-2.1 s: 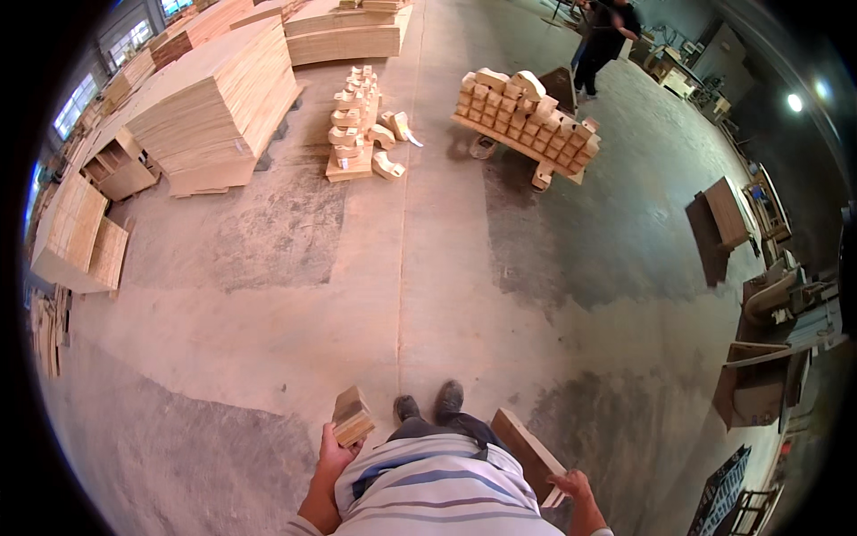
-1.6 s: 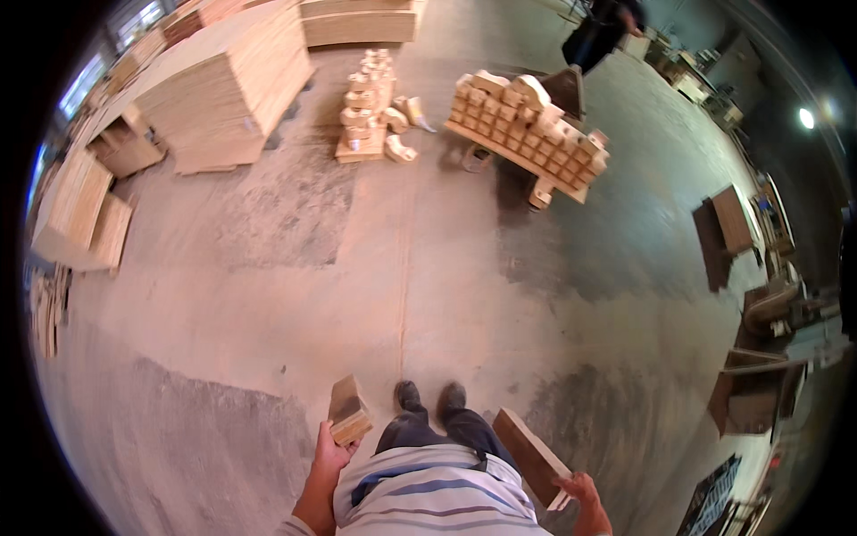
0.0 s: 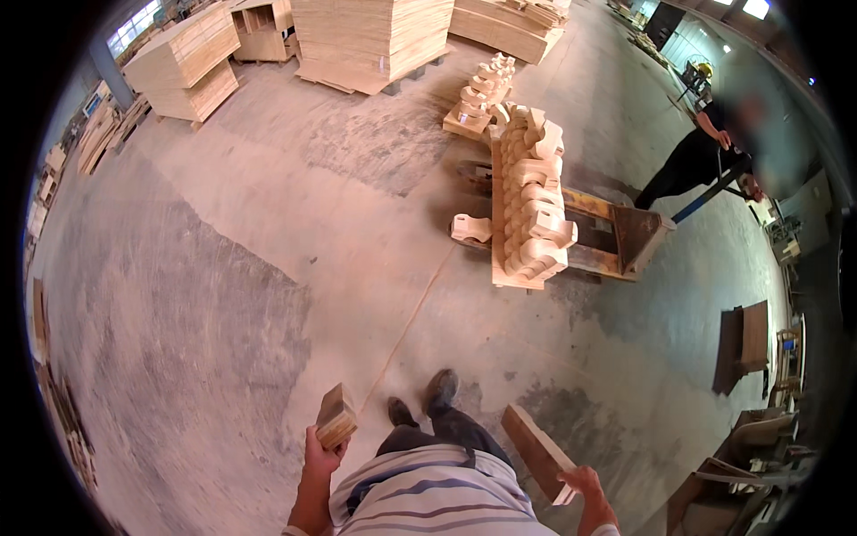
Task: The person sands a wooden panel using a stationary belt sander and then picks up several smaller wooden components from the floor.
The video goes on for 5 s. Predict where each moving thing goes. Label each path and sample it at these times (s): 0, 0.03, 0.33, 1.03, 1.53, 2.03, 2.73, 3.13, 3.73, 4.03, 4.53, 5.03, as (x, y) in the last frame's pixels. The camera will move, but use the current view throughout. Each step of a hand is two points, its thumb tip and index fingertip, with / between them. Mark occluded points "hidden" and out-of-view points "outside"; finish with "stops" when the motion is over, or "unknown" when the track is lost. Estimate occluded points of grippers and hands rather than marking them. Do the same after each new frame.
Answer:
long wooden beam: (540, 452) (543, 454) (575, 470) (634, 443) (663, 431) (678, 430) (672, 403) (677, 379) (678, 371) (667, 361) (644, 335) (608, 309)
wooden beam with dark stain: (336, 414) (338, 418) (368, 452) (483, 484) (524, 500) (545, 493) (568, 465) (573, 439) (568, 427) (557, 434) (514, 422) (477, 383)
left hand: (316, 423)/(335, 423) (319, 428)/(337, 427) (348, 465)/(365, 461) (469, 503)/(479, 492) (515, 520)/(522, 507) (536, 508)/(541, 497) (563, 480)/(565, 470) (568, 458)/(573, 448) (566, 444)/(564, 435) (553, 451)/(553, 441) (510, 441)/(513, 431) (471, 398)/(475, 395)
right hand: (561, 478)/(571, 478) (565, 480)/(575, 479) (596, 489)/(603, 487) (641, 454)/(647, 449) (663, 440)/(666, 435) (678, 436)/(682, 433) (670, 410)/(673, 406) (673, 390)/(675, 384) (681, 378)/(685, 371) (669, 369)/(672, 361) (650, 349)/(655, 340) (630, 318)/(635, 308)

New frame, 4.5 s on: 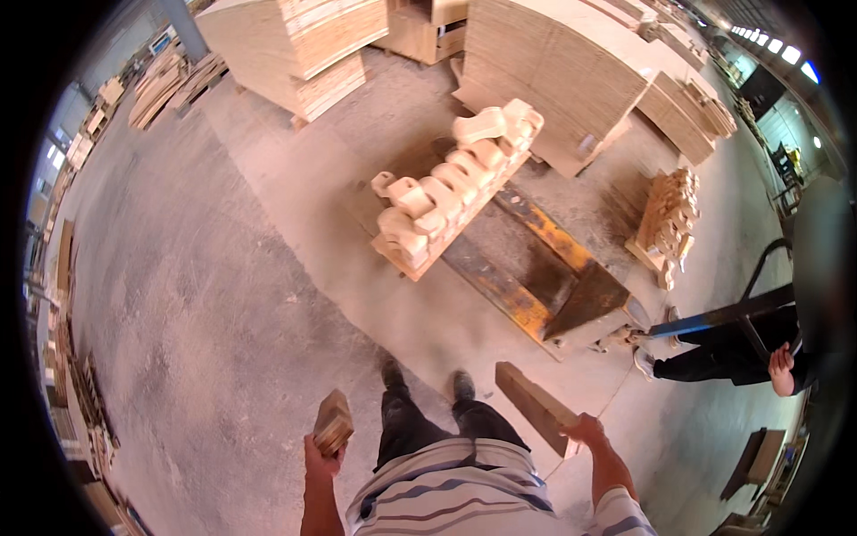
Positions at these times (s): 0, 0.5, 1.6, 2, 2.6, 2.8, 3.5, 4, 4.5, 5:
long wooden beam: (537, 406) (475, 344) (465, 320) (445, 284) stops
wooden beam with dark stain: (332, 421) (317, 362) (322, 334) (320, 335) (346, 331) (364, 341) (487, 355) (558, 343) (575, 332) (584, 328)
left hand: (312, 432)/(328, 429) (300, 370)/(313, 374) (288, 335)/(293, 343) (285, 337)/(291, 344) (333, 344)/(333, 350) (343, 356)/(347, 362) (418, 351)/(419, 355) (392, 290)/(389, 296) (435, 290)/(432, 294) (449, 287)/(447, 294)
right hand: (560, 433)/(580, 425) (526, 375)/(548, 367) (519, 380)/(529, 365) (462, 311)/(468, 298) (386, 350)/(377, 367) (381, 353)/(362, 365) (483, 381)/(472, 386) (555, 380)/(552, 394) (586, 368)/(588, 379) (601, 364)/(604, 373)

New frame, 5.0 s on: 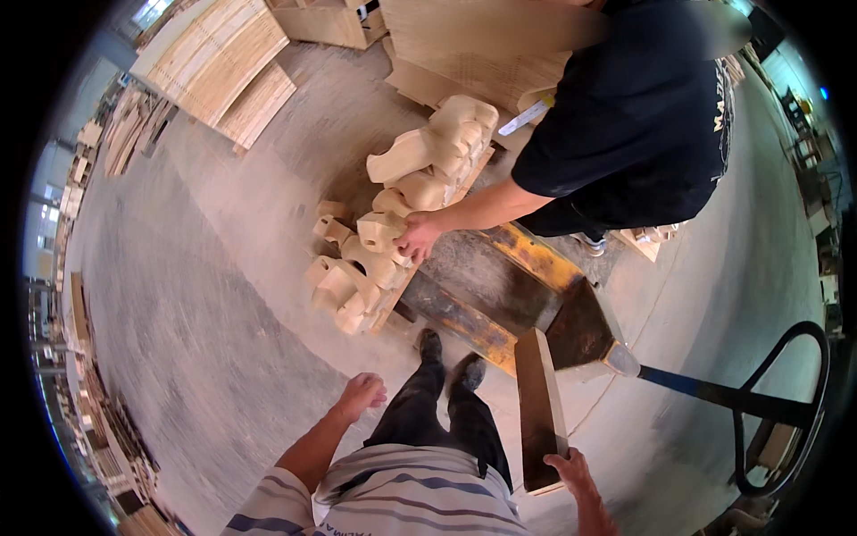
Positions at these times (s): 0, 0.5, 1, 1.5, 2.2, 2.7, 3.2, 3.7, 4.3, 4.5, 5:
wooden beam with dark stain: (541, 409) (545, 395) (543, 374) (544, 360) (553, 344) (537, 339) (552, 330) (568, 302) (542, 208) (525, 208) (507, 220)
left hand: (379, 380)/(382, 382) (366, 373)/(370, 376) (363, 377)/(367, 379) (380, 374)/(384, 377) (402, 340)/(403, 343) (387, 339)/(388, 342) (368, 315)/(369, 316) (383, 291)/(384, 291) (529, 264)/(524, 252) (551, 280)/(548, 263) (550, 274)/(545, 263)
right hand: (550, 459)/(559, 457) (556, 447)/(574, 445) (561, 424)/(574, 419) (564, 406)/(575, 400) (569, 388)/(582, 385) (555, 387)/(568, 386) (562, 381)/(579, 379) (578, 340)/(593, 346) (571, 237)/(580, 227) (562, 236)/(567, 224) (553, 246)/(554, 232)

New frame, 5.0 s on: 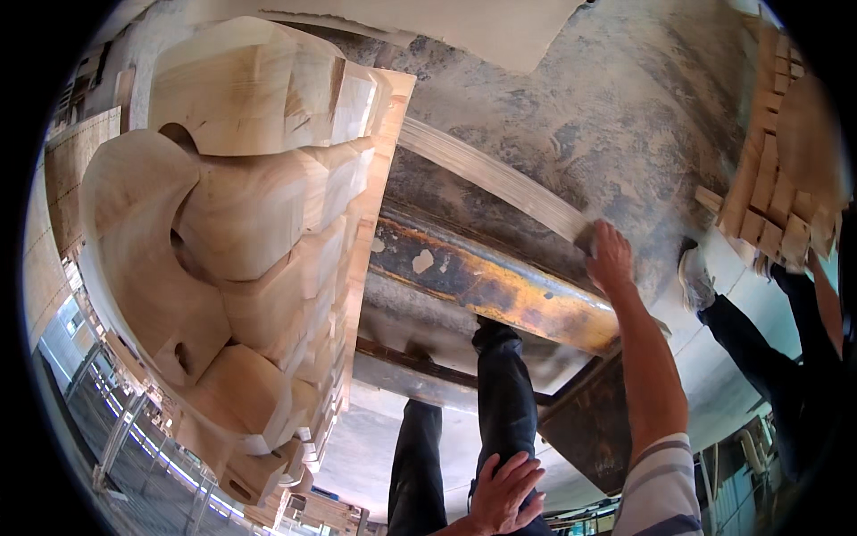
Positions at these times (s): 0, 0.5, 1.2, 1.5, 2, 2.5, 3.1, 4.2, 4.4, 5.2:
wooden beam with dark stain: (493, 178) (438, 144) (450, 141) (450, 141) (450, 141) (450, 141) hidden hidden hidden hidden
left hand: (544, 496)/(544, 470) (547, 491)/(544, 469) outside/(353, 521) (319, 534)/(315, 520) (324, 508)/(328, 501) (319, 512)/(320, 505) (273, 493)/(276, 490) (161, 397)/(165, 397) (136, 393)/(140, 389) (128, 379)/(129, 366)
right hand: (590, 254)/(595, 221) (485, 200)/(481, 166) (544, 490)/(563, 474) outside/(548, 529) outside (488, 531)/(487, 530) (379, 518)/(388, 510) (278, 479)/(289, 473) (259, 484)/(267, 478) (215, 421)/(229, 412)

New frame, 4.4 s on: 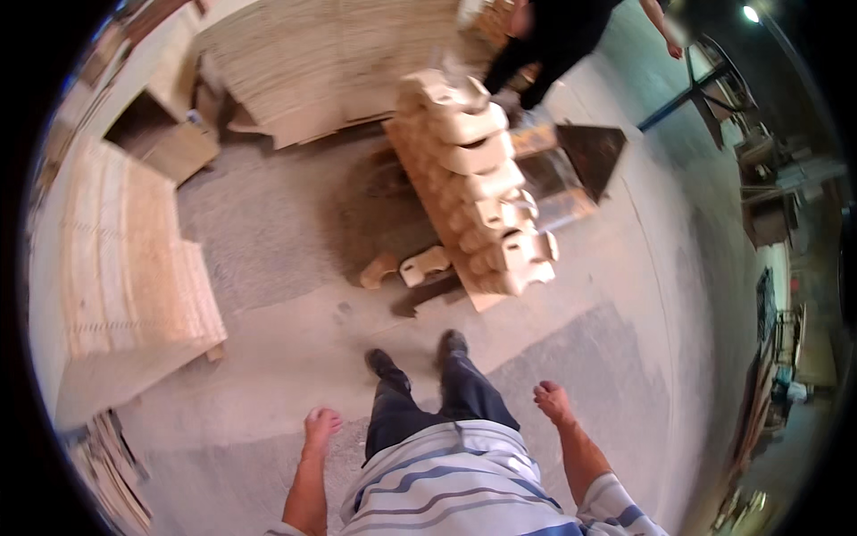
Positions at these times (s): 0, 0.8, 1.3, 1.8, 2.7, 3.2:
curved wooden block with slot: (424, 265) (424, 265) (428, 257) (423, 259) (511, 340) (585, 290)
curved wooden block with slot: (379, 271) (379, 271) (389, 266) (367, 281) (424, 265) (450, 302)
left hand: (333, 407)/(336, 407) (330, 349)/(325, 349) (379, 279)/(372, 265) (365, 284)/(355, 279) (420, 272)/(411, 268) (447, 312)/(442, 310)
right hand: (537, 387)/(537, 385) (456, 315)/(460, 316) (429, 268)/(430, 277) (415, 267)/(419, 278) (504, 350)/(495, 352) (571, 301)/(581, 295)

